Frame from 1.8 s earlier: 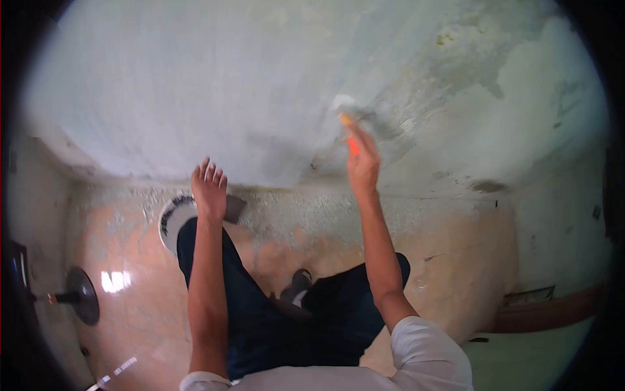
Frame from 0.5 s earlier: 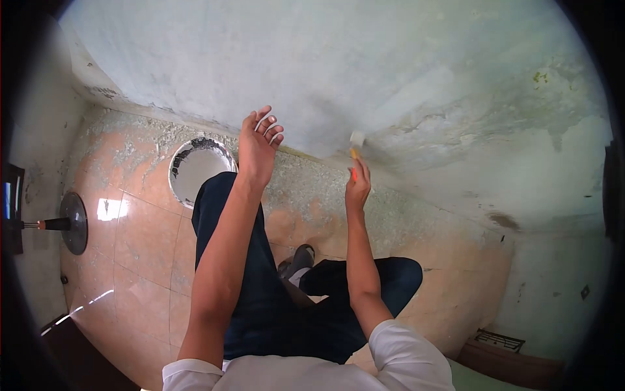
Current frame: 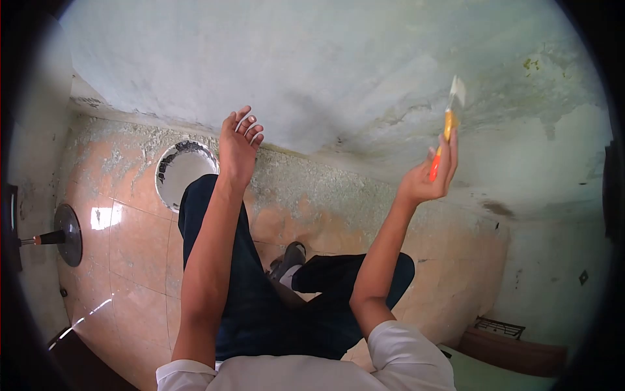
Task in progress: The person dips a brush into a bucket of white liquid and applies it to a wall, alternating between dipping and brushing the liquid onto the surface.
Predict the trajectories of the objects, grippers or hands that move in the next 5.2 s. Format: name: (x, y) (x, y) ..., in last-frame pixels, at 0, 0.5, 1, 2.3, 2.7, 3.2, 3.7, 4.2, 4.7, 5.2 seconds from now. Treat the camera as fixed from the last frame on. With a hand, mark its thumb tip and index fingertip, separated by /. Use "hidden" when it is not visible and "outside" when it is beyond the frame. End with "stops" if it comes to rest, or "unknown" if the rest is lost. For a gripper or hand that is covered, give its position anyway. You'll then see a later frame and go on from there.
paintbrush with yellow-orange handle: (448, 123) (342, 152) (442, 132) (337, 161) (389, 146) (328, 159) (401, 125) (359, 134) (319, 162) (332, 162)
left hand: (233, 114)/(249, 108) (240, 112)/(256, 107) (244, 113)/(260, 108) (214, 115)/(229, 106) (229, 114)/(245, 107) (229, 110)/(242, 106) (233, 115)/(248, 109) (225, 117)/(242, 111) (199, 115)/(215, 109) (204, 114)/(219, 107)
right hand: (434, 145)/(438, 129) (345, 168)/(345, 153) (448, 157)/(449, 146) (337, 170)/(337, 157) (377, 160)/(396, 146) (324, 163)/(329, 157) (393, 139)/(405, 125) (350, 144)/(362, 132) (316, 167)/(321, 161) (326, 170)/(333, 162)

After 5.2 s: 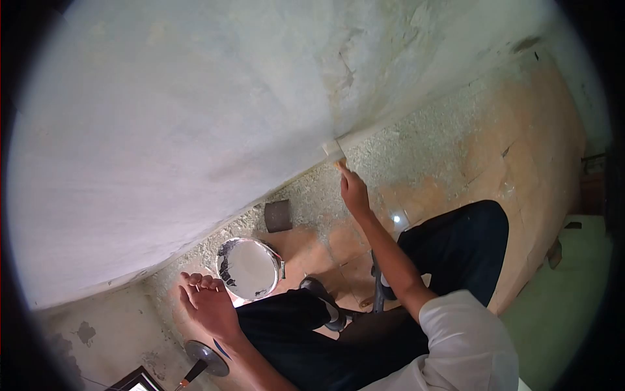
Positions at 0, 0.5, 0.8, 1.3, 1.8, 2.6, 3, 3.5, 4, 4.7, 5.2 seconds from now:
paintbrush with yellow-orange handle: (340, 163) (332, 161) (360, 151) (425, 181) (401, 209) (386, 198) (359, 188) (345, 175) (334, 164) (349, 206) (270, 291)
left hand: (180, 288)/(183, 273) (182, 289)/(185, 273) (186, 279)/(189, 259) outside unknown
right hand: (341, 176)/(341, 163) (333, 167)/(335, 151) (362, 164)/(371, 146) (420, 196)/(413, 203) (402, 220)/(407, 213) (387, 203)/(384, 201) (355, 190)/(361, 190) (342, 176)/(344, 179) (333, 163)/(336, 169) (347, 217)/(344, 209) (276, 294)/(269, 283)

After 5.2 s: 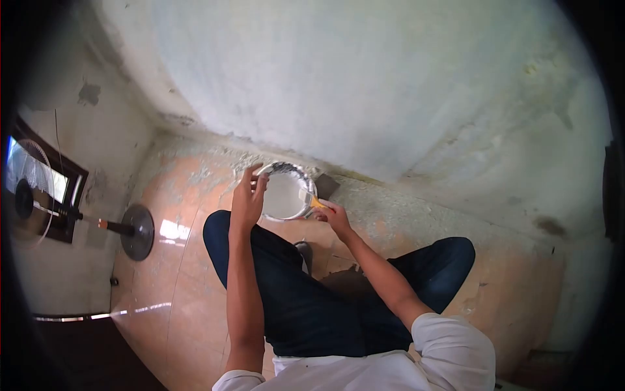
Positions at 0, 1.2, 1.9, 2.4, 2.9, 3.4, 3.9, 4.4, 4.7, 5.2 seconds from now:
paintbrush with yellow-orange handle: (316, 203) (287, 182) (302, 201) (297, 200) (299, 199) (313, 198) (435, 178) (480, 162) (477, 147) (457, 142)
left hand: (265, 179)/(261, 172) (212, 148)/(227, 147) (233, 142)/(246, 139) (241, 139)/(254, 135) (241, 139)/(254, 134) (275, 130)/(281, 127) (372, 147)/(367, 139) (410, 172)/(410, 161) (414, 139)/(415, 132) (412, 142)/(412, 132)
right hand: (321, 207)/(318, 199) (292, 175)/(291, 183) (307, 199)/(306, 198) (299, 196)/(300, 195) (300, 194)/(301, 193) (328, 195)/(322, 198) (431, 194)/(436, 184) (478, 171)/(488, 162) (475, 158)/(482, 145) (453, 153)/(460, 140)

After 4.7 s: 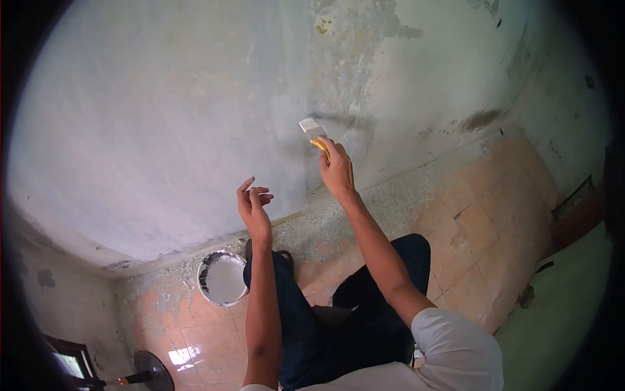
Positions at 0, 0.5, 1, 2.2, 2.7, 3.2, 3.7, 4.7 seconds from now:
paintbrush with yellow-orange handle: (319, 143) (308, 147) (309, 138) (309, 142) (309, 189) (309, 192) (315, 180) (319, 203)
left hand: (251, 189)/(252, 180) (267, 182)/(263, 173) (277, 177)/(275, 171) (266, 178)/(266, 173) (259, 178)/(259, 174) (261, 178)/(262, 174) (262, 177)/(262, 173) (268, 174)/(267, 172)
right hand: (324, 153)/(322, 137) (312, 160)/(310, 145) (314, 147)/(312, 133) (313, 152)/(312, 138) (313, 193)/(312, 186) (311, 198)/(309, 189) (316, 188)/(316, 177) (319, 207)/(320, 206)

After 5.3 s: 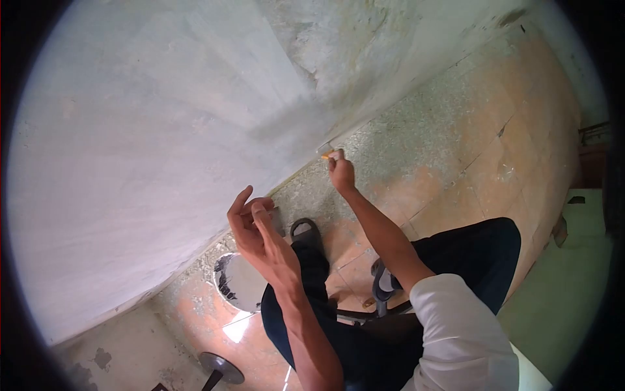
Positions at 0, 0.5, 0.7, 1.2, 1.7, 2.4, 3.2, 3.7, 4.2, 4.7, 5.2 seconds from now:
paintbrush with yellow-orange handle: (329, 155) (337, 168) (328, 155) (318, 139) hidden (286, 143) (222, 133) hidden (313, 182) hidden (327, 161)
left hand: (255, 205)/(252, 189) (252, 198)/(252, 186) (262, 200)/(263, 189) (243, 210)/(245, 192) (223, 243)/(225, 224) (222, 239)/(224, 220) (212, 248)/(212, 230) (214, 248)/(215, 230) (207, 255)/(206, 238) (207, 251)/(209, 231) (211, 227)/(217, 210)
right hand: (329, 163)/(334, 159) (337, 171)/(343, 167) (331, 156)/(335, 152) (326, 150)/(335, 133) unknown

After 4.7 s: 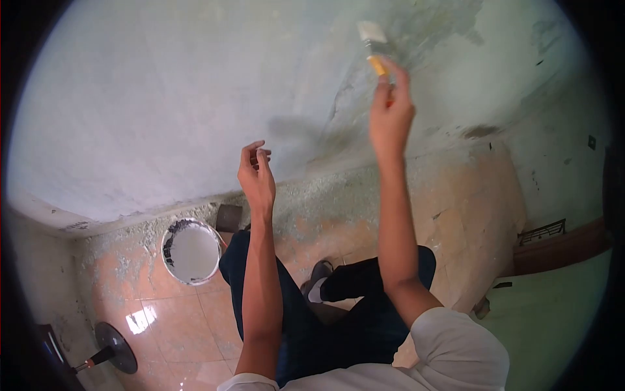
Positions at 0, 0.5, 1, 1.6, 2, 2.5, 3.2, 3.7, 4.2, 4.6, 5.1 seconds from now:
paintbrush with yellow-orange handle: (377, 64) (304, 177) (309, 153) (311, 158) (298, 175) (324, 195) (198, 214) (185, 245) (184, 232) (202, 241) hidden
left hand: (260, 150)/(263, 144) (265, 143)/(268, 140) (274, 145)/(275, 142) (276, 148)/(278, 145) (260, 140)/(261, 140) (274, 151)/(277, 146) (224, 159)/(223, 151) (205, 154)/(207, 147) (206, 156)/(209, 150) (213, 155)/(217, 150) (215, 154)/(219, 149)
right hand: (385, 81)/(386, 63) (306, 177)/(305, 173) (314, 156)/(314, 151) (310, 165)/(314, 154) (299, 181)/(301, 175) (324, 201)/(330, 194) (201, 203)/(199, 205) (183, 247)/(185, 246) (184, 229)/(186, 230) (204, 237)/(203, 235) unknown

